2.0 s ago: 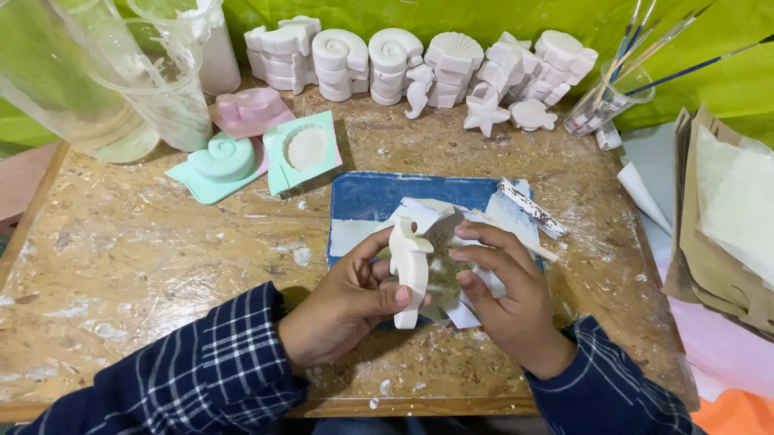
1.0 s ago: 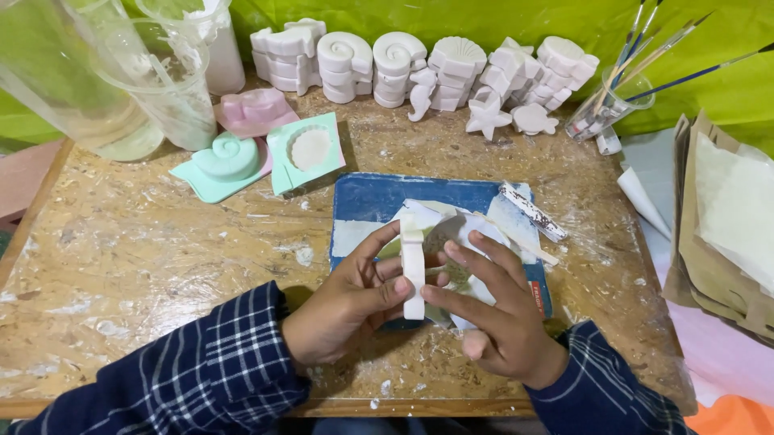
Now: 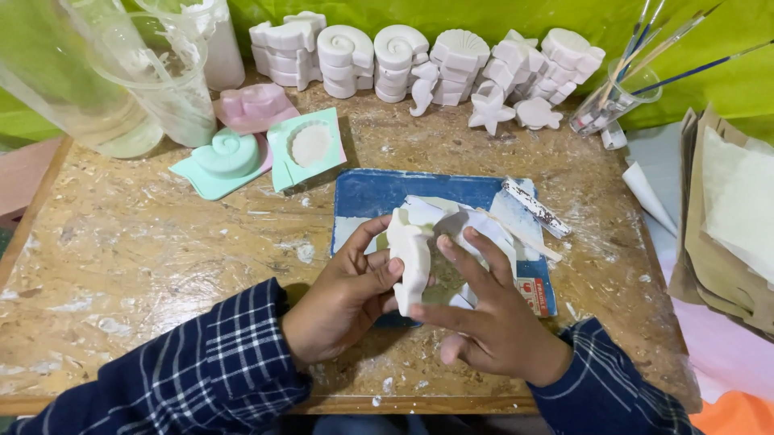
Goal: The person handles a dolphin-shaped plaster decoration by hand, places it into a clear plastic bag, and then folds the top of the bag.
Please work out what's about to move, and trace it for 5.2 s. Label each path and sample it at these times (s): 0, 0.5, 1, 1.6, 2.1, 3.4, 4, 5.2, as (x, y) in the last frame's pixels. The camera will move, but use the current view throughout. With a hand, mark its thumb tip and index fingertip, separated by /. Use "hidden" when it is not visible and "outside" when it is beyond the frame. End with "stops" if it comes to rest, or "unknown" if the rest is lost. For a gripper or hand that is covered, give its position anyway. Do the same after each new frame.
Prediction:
white plaster dolphin: (410, 259) (419, 278) (426, 285) (418, 267) (439, 272) (428, 284) (442, 275) (539, 212)
clear plastic bag: (743, 208) (743, 208) (743, 208) (743, 208) outside (484, 256) (419, 357) (426, 287)
left hand: (401, 266)/(404, 220) (412, 287)/(416, 232) (419, 299)/(426, 243) (412, 282)/(417, 220) (435, 308)/(433, 229) (415, 288)/(447, 276) (438, 310)/(445, 311) (450, 224)/(435, 219)
right hand: (444, 361)/(410, 309) (468, 328)/(425, 271) (465, 323)/(471, 255) (473, 281)/(450, 240) (705, 220)/(752, 199) (483, 344)/(489, 328) (489, 232)/(483, 196) (543, 216)/(509, 183)

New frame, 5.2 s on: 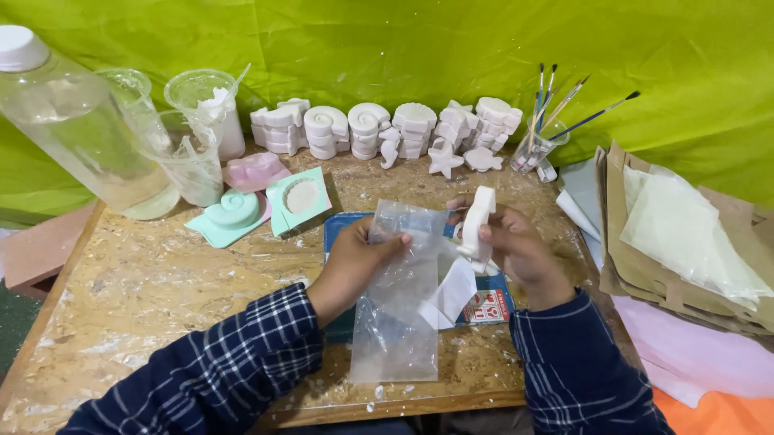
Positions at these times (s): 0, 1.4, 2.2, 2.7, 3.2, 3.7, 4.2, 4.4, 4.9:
white plaster dolphin: (478, 226) (449, 250) (460, 236) (451, 238) (436, 249) (431, 249) (428, 247) (423, 249) (414, 235)
clear plastic bag: (400, 294) (390, 313) (398, 326) (391, 314) (381, 322) (382, 318) (387, 317) (388, 315) (393, 306)
left hand: (412, 241)/(402, 240) (389, 241)/(400, 230) (415, 264)/(418, 262) (408, 252)/(408, 231) (413, 256)/(412, 249) (416, 258)/(413, 220) (418, 248)/(426, 231) (412, 239)/(422, 231) (387, 219)/(408, 218)
right hand: (478, 227)/(455, 208) (441, 257)/(434, 247) (463, 241)/(452, 233) (448, 251)/(444, 233) (427, 265)/(424, 250) (427, 262)/(423, 249) (429, 256)/(433, 216) (431, 254)/(429, 222) (432, 244)/(424, 213)

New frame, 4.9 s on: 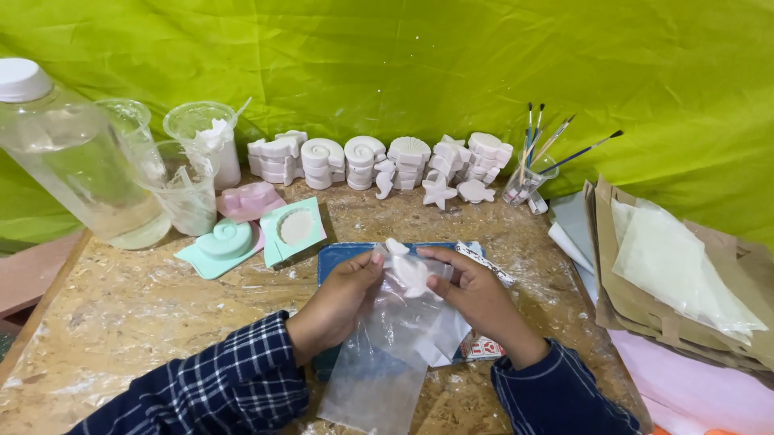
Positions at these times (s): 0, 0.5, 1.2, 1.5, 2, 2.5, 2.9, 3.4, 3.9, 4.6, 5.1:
white plaster dolphin: (409, 271) (412, 279) (416, 292) (420, 297) (420, 313) (420, 325) (427, 317) (422, 330) (423, 319) (422, 304) (418, 302)
clear plastic bag: (388, 347) (386, 347) (404, 355) (408, 358) (416, 364) (409, 366) (416, 363) (403, 366) (384, 358) (398, 359) (400, 363)
left hand: (382, 254)/(403, 253) (383, 258)/(400, 238) (393, 264)/(402, 264) (394, 263)/(398, 271) (395, 283)/(395, 291) (389, 280)/(393, 290) (391, 262)/(408, 275) (399, 278)/(399, 285) (415, 281)/(415, 282) (398, 269)/(407, 275) (399, 275)/(404, 279)
right hand: (427, 280)/(419, 248) (434, 270)/(431, 269) (423, 283)/(414, 269) (426, 280)/(416, 278) (423, 291)/(416, 300) (420, 317)/(413, 313) (429, 306)/(423, 303) (424, 319)/(424, 321) (421, 306)/(423, 305) (427, 285)/(422, 286) (430, 284)/(424, 286)

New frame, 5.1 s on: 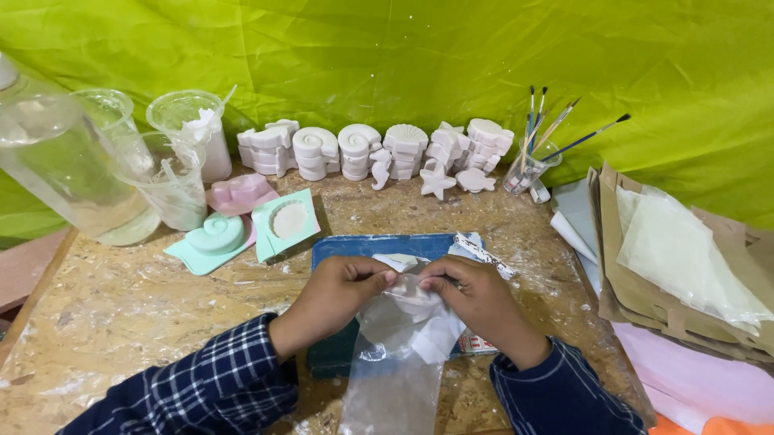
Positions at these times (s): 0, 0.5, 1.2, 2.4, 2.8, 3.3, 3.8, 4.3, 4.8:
white plaster dolphin: (414, 298) (410, 301) (410, 311) (409, 281) (414, 290) (408, 295) (409, 309) (412, 302) (419, 314)
clear plastic bag: (395, 361) (388, 359) (389, 360) (383, 328) (403, 348) (416, 337) (417, 351) (416, 347) (420, 354)
left hand: (394, 270)/(399, 274) (390, 268)/(398, 275) (390, 260)/(399, 264) (384, 247)/(383, 247) (385, 258)/(387, 264) (384, 258)/(388, 268) (390, 258)/(395, 262) (384, 258)/(391, 271) (387, 265)/(395, 276)
right hand: (426, 279)/(420, 281) (419, 282)/(412, 281) (409, 300)/(398, 280) (434, 271)/(424, 258) (436, 262)/(437, 269) (411, 292)/(411, 258) (417, 303)/(407, 286) stops

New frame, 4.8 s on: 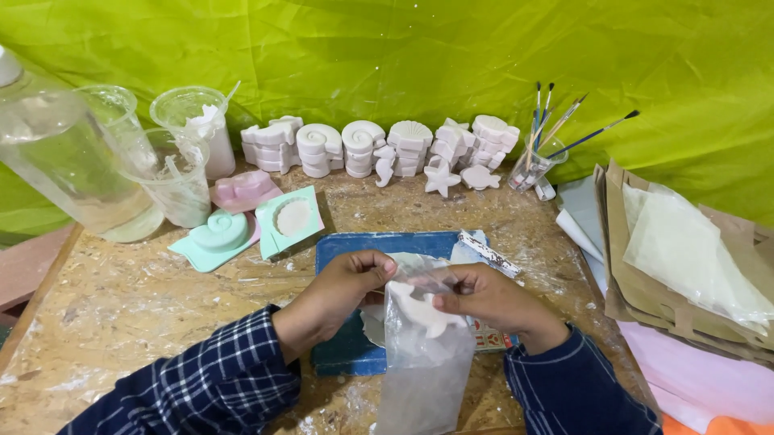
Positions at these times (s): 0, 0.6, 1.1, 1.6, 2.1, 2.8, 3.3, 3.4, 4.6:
white plaster dolphin: (424, 313) (421, 315) (426, 298) (427, 311) (411, 290) (424, 285) (417, 274) (415, 269) (406, 327)
clear plastic bag: (426, 353) (423, 355) (415, 335) (417, 339) (414, 316) (419, 302) (416, 286) (416, 278) (410, 331)
left hand: (393, 263)/(400, 275) (397, 268)/(402, 278) (393, 251)/(407, 260) (406, 278)/(409, 281) (390, 250)/(402, 259) (412, 270)/(408, 251) (389, 250)/(390, 243) (378, 238)/(390, 241) (390, 263)/(395, 273)
right hand: (428, 300)/(412, 288) (426, 300)/(411, 292) (433, 284)/(421, 271) (429, 290)/(421, 292) (423, 292)/(427, 229) (436, 270)/(446, 214) (420, 292)/(434, 218) (428, 284)/(441, 219) (421, 330)/(414, 315)

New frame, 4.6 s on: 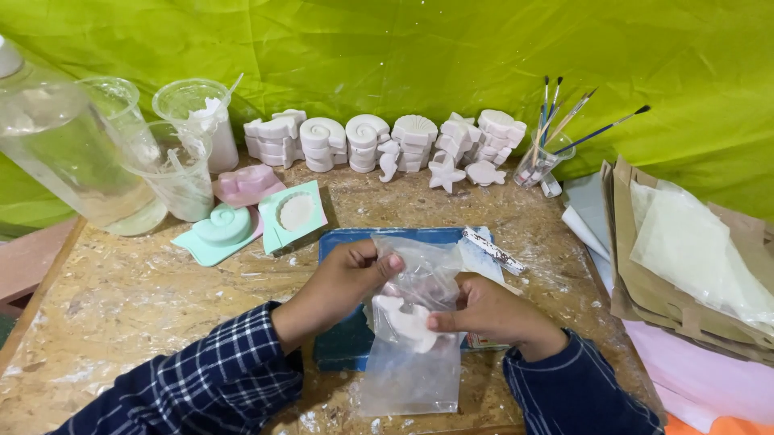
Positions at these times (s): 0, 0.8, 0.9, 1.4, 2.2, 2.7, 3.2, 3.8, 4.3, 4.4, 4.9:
white plaster dolphin: (409, 324) (418, 330) (418, 314) (420, 301) (425, 291) (429, 306) (415, 274) (422, 285) (425, 294) (419, 283) (416, 285)
clear plastic bag: (414, 327) (416, 345) (415, 322) (421, 302) (425, 282) (429, 298) (417, 266) (416, 267) (416, 271) (413, 264) (421, 275)
left hand: (393, 259)/(398, 269) (406, 266)/(409, 282) (395, 256)/(404, 265) (397, 251)/(406, 261) (412, 273)/(413, 261) (420, 276)/(423, 260) (386, 240)/(398, 243) (404, 254)/(407, 245) (399, 256)/(400, 274) (388, 251)/(395, 258) (383, 240)/(396, 251)
right hand: (424, 326)/(418, 312) (431, 327)/(421, 300) (425, 310)/(419, 289) (435, 297)/(430, 276) (414, 274)/(435, 264) (440, 270)/(441, 270) (433, 271)/(427, 245) (432, 274)/(424, 257) (435, 268)/(422, 254) (420, 284)/(415, 255) (437, 284)/(427, 269)

